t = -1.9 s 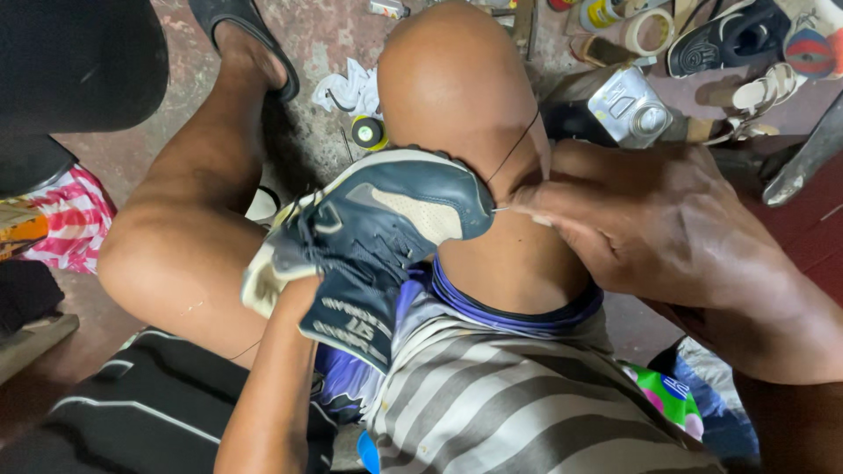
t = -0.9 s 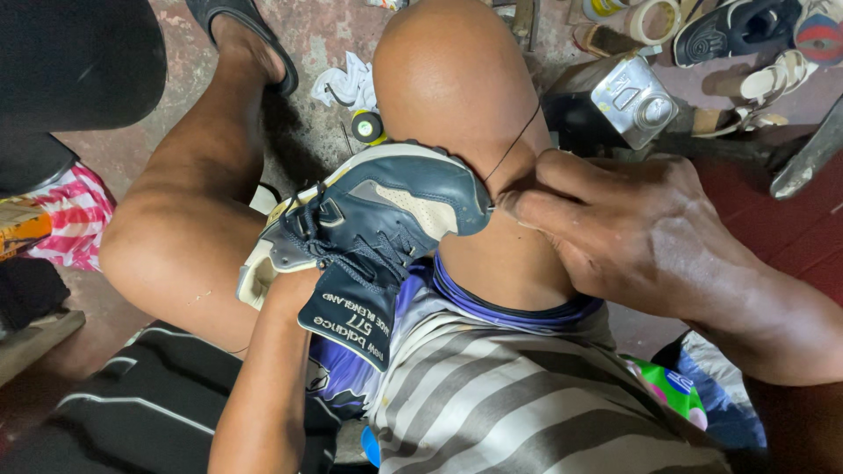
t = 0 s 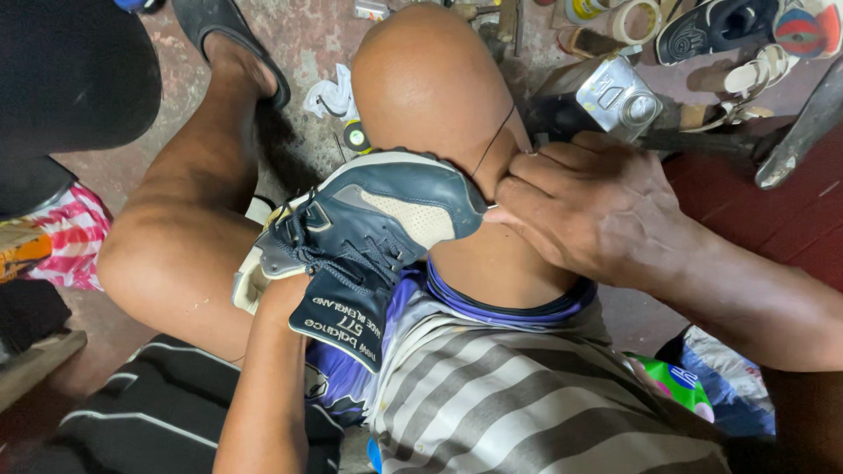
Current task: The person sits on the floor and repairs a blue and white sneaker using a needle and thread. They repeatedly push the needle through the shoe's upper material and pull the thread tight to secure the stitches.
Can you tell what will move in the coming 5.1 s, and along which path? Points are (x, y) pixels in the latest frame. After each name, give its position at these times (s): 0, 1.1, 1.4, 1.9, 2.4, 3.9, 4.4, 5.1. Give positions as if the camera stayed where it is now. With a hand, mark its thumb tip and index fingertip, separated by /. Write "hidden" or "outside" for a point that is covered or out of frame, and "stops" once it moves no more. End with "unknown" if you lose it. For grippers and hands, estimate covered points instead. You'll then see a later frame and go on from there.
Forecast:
blue and white New Balance sneaker: (356, 237) (366, 235) (362, 229) (365, 219) (372, 222) (369, 223) (369, 223) (361, 224)
wooden-handled stitching awl: (493, 207) (515, 217) (520, 219) (522, 226) (549, 217) (553, 199) (556, 197) (555, 182)
black thread: (493, 142) (493, 153) (489, 151) (495, 217) (496, 146) (519, 224) (524, 224) (522, 214)
left hand: (337, 254)/(339, 232) (519, 253)/(510, 227) (502, 245)/(503, 218) (481, 234)/(480, 223) (519, 239)/(527, 203) (495, 231)/(497, 216) (490, 235)/(494, 227) (496, 226)/(492, 203)
right hand: (493, 222)/(528, 204) (525, 213)/(597, 204) (513, 242)/(552, 212) (534, 238)/(564, 215) (546, 239)/(555, 223) (544, 222)/(542, 233) (555, 222)/(553, 233) (549, 205)/(549, 214)

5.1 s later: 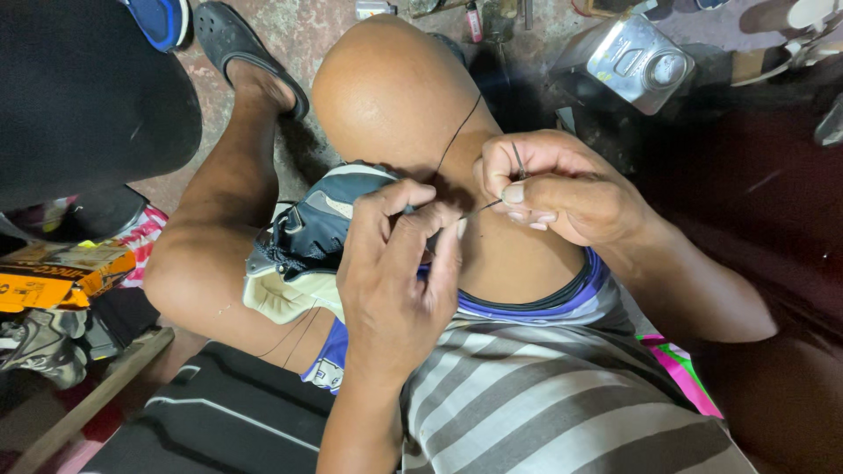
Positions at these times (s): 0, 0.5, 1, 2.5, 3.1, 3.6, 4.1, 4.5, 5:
blue and white New Balance sneaker: (319, 234) (312, 236) (309, 239) (341, 237) (323, 251) (294, 258) (271, 250) (300, 242) (322, 225)
wooden-handled stitching awl: (519, 171) (514, 192) (517, 177) (564, 189) (562, 201) (550, 199) (536, 211) (540, 206) (550, 209)
black thread: (482, 208) (452, 213) (455, 205) (497, 210) (497, 231) (487, 226) (471, 238) (478, 229) (479, 223)
left hand: (456, 223)/(442, 203) (441, 221)/(432, 208) (441, 222)/(432, 205) (482, 223)/(480, 208) (471, 246)/(474, 236) (471, 256)/(461, 227) (447, 248)/(442, 235) (452, 240)/(453, 227) (460, 229)/(459, 218)
right hand: (513, 195)/(518, 204) (465, 212)/(468, 204) (466, 202)/(478, 200) (505, 213)/(509, 203) (517, 223)/(514, 220) (513, 217)/(506, 210) (496, 233)/(494, 225) (496, 233)/(488, 215) (487, 232)/(492, 217)

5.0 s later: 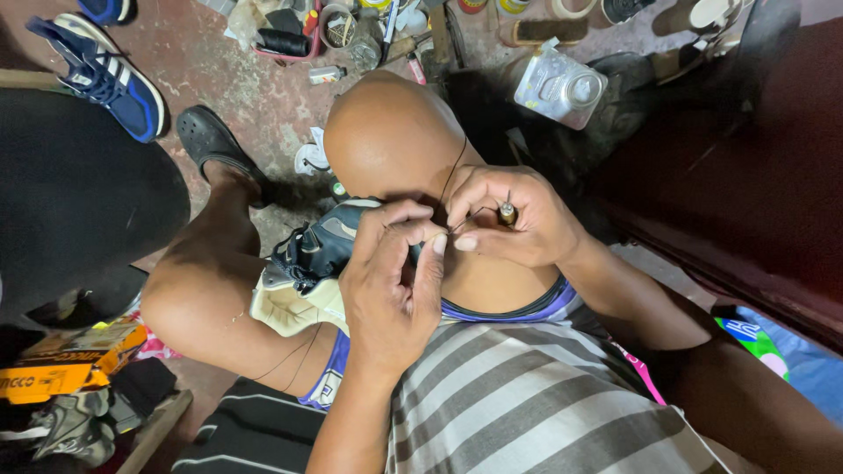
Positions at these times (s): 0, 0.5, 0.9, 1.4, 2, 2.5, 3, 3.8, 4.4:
blue and white New Balance sneaker: (324, 253) (328, 253) (327, 253) (327, 257) (318, 258) (263, 293) (323, 291) (324, 273) (337, 288)
wooden-handled stitching awl: (507, 211) (510, 214) (512, 205) (500, 216) (496, 224) (502, 221) (522, 223) (516, 227) (510, 230)
black thread: (452, 232) (457, 232) (452, 240) (470, 221) (444, 243) (442, 249) (460, 235) (466, 270) (440, 237)
left hand: (436, 238)/(433, 229) (436, 240)/(436, 231) (435, 241)/(429, 227) (460, 227)/(451, 215) (420, 248)/(419, 239) (370, 257)/(351, 209) (496, 294)/(428, 213) (504, 296)/(414, 165) (286, 388)/(236, 375)
right hand: (461, 239)/(462, 226) (468, 242)/(466, 230) (469, 232)/(475, 228) (457, 236)/(473, 226) (465, 247)/(443, 207) (476, 259)/(480, 258) (473, 240)/(472, 229) (632, 147)/(606, 113) (500, 258)/(484, 194)

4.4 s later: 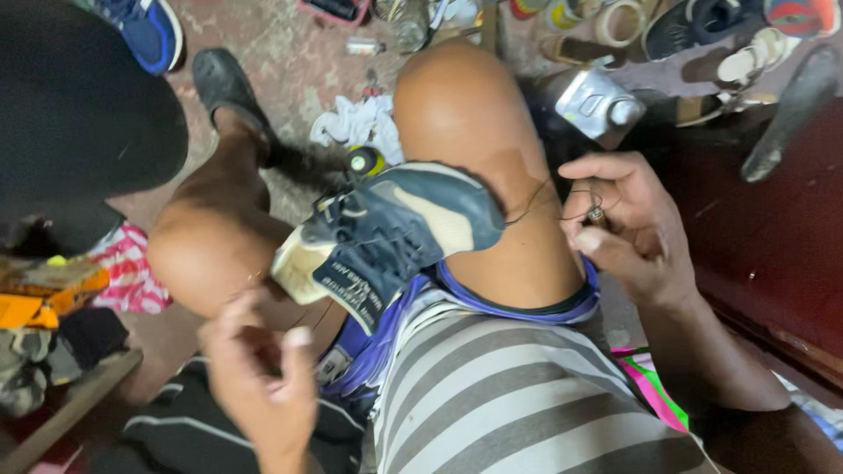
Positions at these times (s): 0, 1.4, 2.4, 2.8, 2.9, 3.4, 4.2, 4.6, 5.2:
blue and white New Balance sneaker: (385, 234) (401, 218) (412, 216) (419, 208) (417, 212) (432, 206) (446, 196) (390, 209) (362, 264)
wooden-handled stitching awl: (595, 215) (550, 211) (554, 190) (568, 193) hidden hidden hidden hidden (579, 283)
black thread: (535, 200) (266, 295) (509, 167) stops
left hand: (309, 323)/(260, 296) (110, 333)/(108, 350) (387, 246)/(382, 224) (403, 232)/(395, 225) (401, 233)/(392, 217) (428, 238)/(424, 219) (430, 218)/(444, 199) (384, 231)/(398, 192) (310, 293)/(365, 206)
right hand: (578, 240)/(576, 173) (497, 227)/(518, 167) (528, 228)/(542, 177) (535, 216)/(546, 189) (537, 211)/(549, 189) (530, 187)/(540, 191) (518, 155)/(516, 167) (575, 110)/(547, 115) (532, 260)/(504, 246)

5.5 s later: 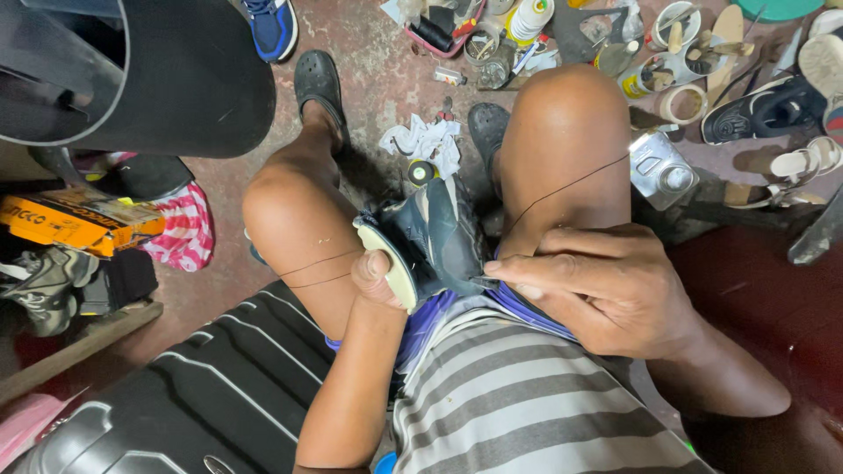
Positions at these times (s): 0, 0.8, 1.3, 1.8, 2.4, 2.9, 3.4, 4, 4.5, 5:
blue and white New Balance sneaker: (427, 242) (438, 219) (452, 200) (460, 188) (450, 189) (442, 198) (427, 211) (419, 209) (417, 212) (451, 214)
wooden-handled stitching awl: (487, 275) (507, 254) (544, 226) (553, 211) (556, 207) (581, 217) (612, 230) stops
black thread: (558, 190) (558, 190) (558, 190) (558, 190) (558, 190) (558, 190) (332, 272) (381, 246) (379, 249) (560, 232)
left hand: (379, 262)/(434, 202) (405, 247)/(431, 197) (435, 244)/(442, 216) (462, 249)/(471, 207) (466, 256)/(478, 222) (474, 256)/(485, 225) (305, 292)/(315, 283) (412, 261)/(397, 231) (369, 302)/(372, 297) (465, 244)/(461, 220)
right hand: (521, 281)/(498, 261) (534, 269)/(517, 243) (589, 247)/(561, 217) (584, 232)/(567, 205) (583, 232)/(567, 208) (555, 210)/(568, 212) (490, 304)/(509, 220) (479, 243)/(469, 206) (479, 249)/(467, 210) (591, 244)/(595, 198)

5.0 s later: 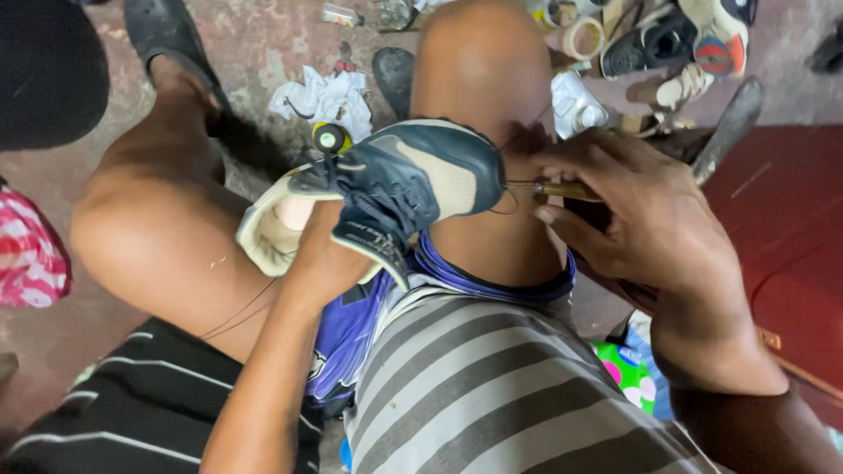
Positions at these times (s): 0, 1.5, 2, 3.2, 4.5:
blue and white New Balance sneaker: (375, 195) (361, 199) (364, 195) (380, 196) (405, 187)
wooden-handled stitching awl: (564, 190) (486, 179) hidden (523, 175) (527, 190)
left hand: (396, 225)/(386, 198) (350, 218)/(356, 207) (335, 232)/(341, 219) (327, 246)/(336, 215) (296, 202)/(297, 208)
right hand: (539, 208)/(538, 156) (526, 195)/(503, 178) (517, 186)/(529, 175) (527, 178)/(565, 165) (538, 202)/(540, 192)

